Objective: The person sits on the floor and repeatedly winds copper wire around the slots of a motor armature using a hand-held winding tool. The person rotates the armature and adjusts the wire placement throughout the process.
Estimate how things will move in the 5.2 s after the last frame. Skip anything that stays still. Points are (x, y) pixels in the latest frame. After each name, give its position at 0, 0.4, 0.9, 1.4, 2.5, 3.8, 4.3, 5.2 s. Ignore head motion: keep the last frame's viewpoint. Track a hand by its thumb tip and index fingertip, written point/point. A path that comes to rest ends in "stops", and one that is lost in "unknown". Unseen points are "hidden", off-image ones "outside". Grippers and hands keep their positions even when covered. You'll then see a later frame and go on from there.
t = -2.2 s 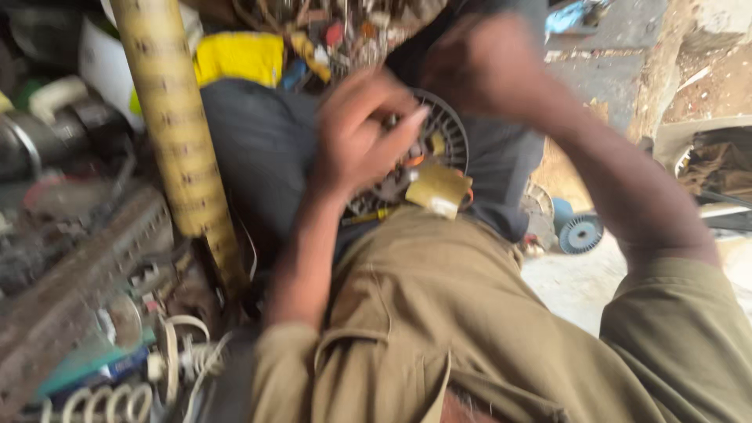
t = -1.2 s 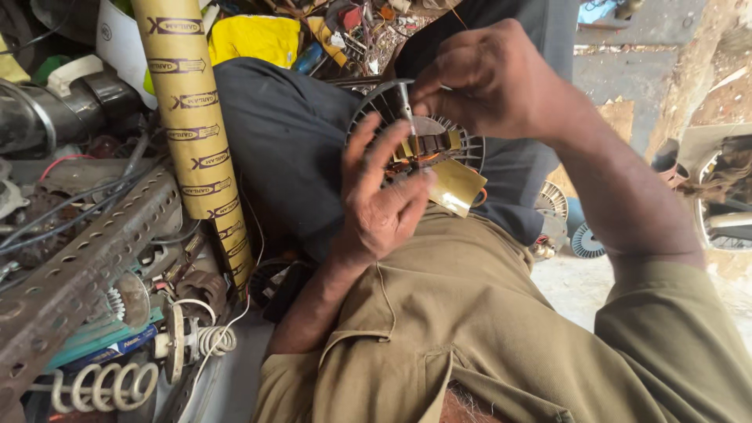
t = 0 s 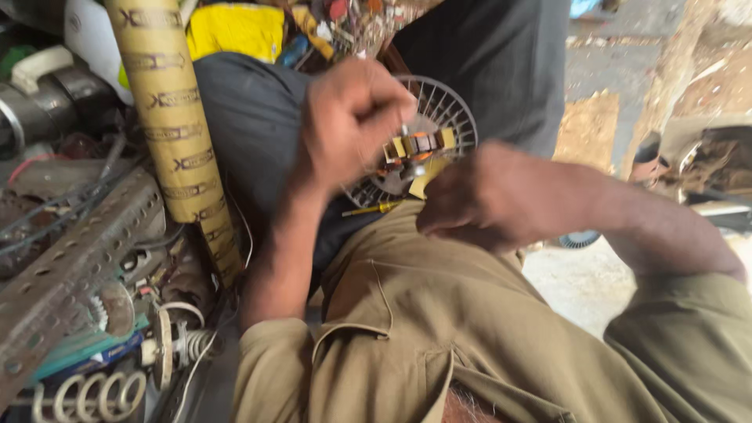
thin copper wire: (397, 61) (416, 37) (441, 5) (443, 16) (443, 55) (471, 3) (464, 48) outside
left hand: (417, 129)/(415, 121) (427, 98)/(405, 98) (402, 141)/(383, 137) (402, 182)/(397, 175) (418, 198)/(414, 190) (404, 161)/(398, 160) (414, 202)/(414, 189) (434, 110)/(414, 103)
right hand: (460, 205)/(448, 194) (452, 77)/(444, 80) (421, 90)/(422, 78) (417, 112)/(409, 98) (444, 180)/(439, 171) (436, 74)/(438, 64) (417, 171)/(427, 163) (454, 89)/(456, 90)

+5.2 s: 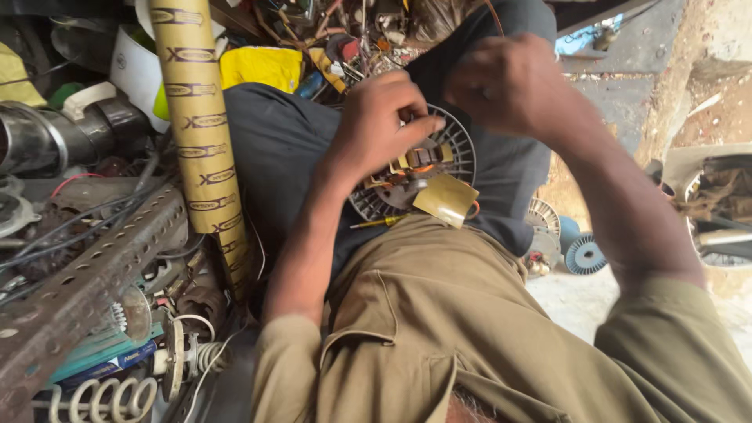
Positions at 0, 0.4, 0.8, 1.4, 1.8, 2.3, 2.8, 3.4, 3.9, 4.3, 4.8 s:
motor armature with shaft and yellow insulation: (419, 159) (423, 157) (426, 164) (409, 173) (420, 169) (424, 174) (428, 179) (422, 166) (418, 157) stops
thin copper wire: (495, 20) (443, 55) (390, 76) (474, 86) (422, 154) hidden hidden (417, 82) (440, 58) (461, 38) (425, 68)
left hand: (436, 124)/(418, 119) (414, 199)/(405, 193) (430, 147)/(424, 139) (427, 141)/(418, 128) (398, 131)/(396, 124) (471, 161)/(477, 144) (442, 117)/(441, 109) (416, 188)/(409, 185) (399, 165)/(390, 145) (421, 123)/(411, 121) (413, 196)/(413, 189)
right hand: (456, 107)/(457, 109) (418, 132)/(416, 121) (448, 226)/(439, 223) (484, 169)/(478, 155) (445, 235)/(451, 230) (487, 214)/(480, 194) (552, 143)/(548, 125) (434, 25)/(431, 16) (436, 131)/(418, 117) (446, 107)/(449, 101) (416, 152)/(420, 143)

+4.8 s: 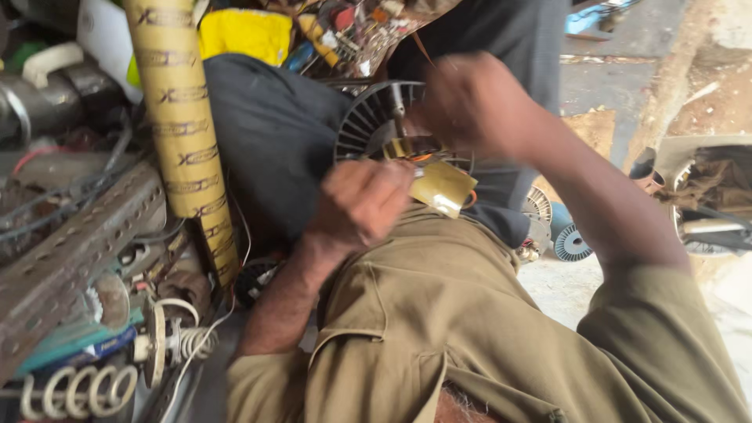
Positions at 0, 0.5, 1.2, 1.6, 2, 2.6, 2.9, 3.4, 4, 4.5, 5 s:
motor armature with shaft and yellow insulation: (410, 148) (423, 144) (398, 151) (397, 153) (414, 148) (414, 148) (404, 155) (401, 149) (387, 160) (417, 176) (405, 193)
thin copper wire: (422, 47) (398, 65) (411, 69) (406, 84) (401, 98) (424, 75) (434, 65) (451, 47) (428, 78) (411, 98) (477, 67)
left hand: (407, 187)/(407, 180) (410, 128)/(408, 125) (408, 189)/(409, 180) (424, 130)/(413, 116) (412, 185)/(410, 176) (399, 130)/(386, 129) (411, 122)/(408, 117) (429, 122)/(415, 106) (424, 123)/(412, 111) (383, 189)/(375, 181) (383, 193)/(379, 184)
right hand: (411, 139)/(415, 130) (431, 203)/(428, 200) (432, 181)/(415, 163) (469, 170)/(462, 160) (433, 174)/(434, 161) (413, 99)/(417, 87) (437, 227)/(426, 215) (451, 147)/(442, 139) (452, 151)/(432, 146) (415, 124)/(412, 113) (458, 189)/(489, 141)

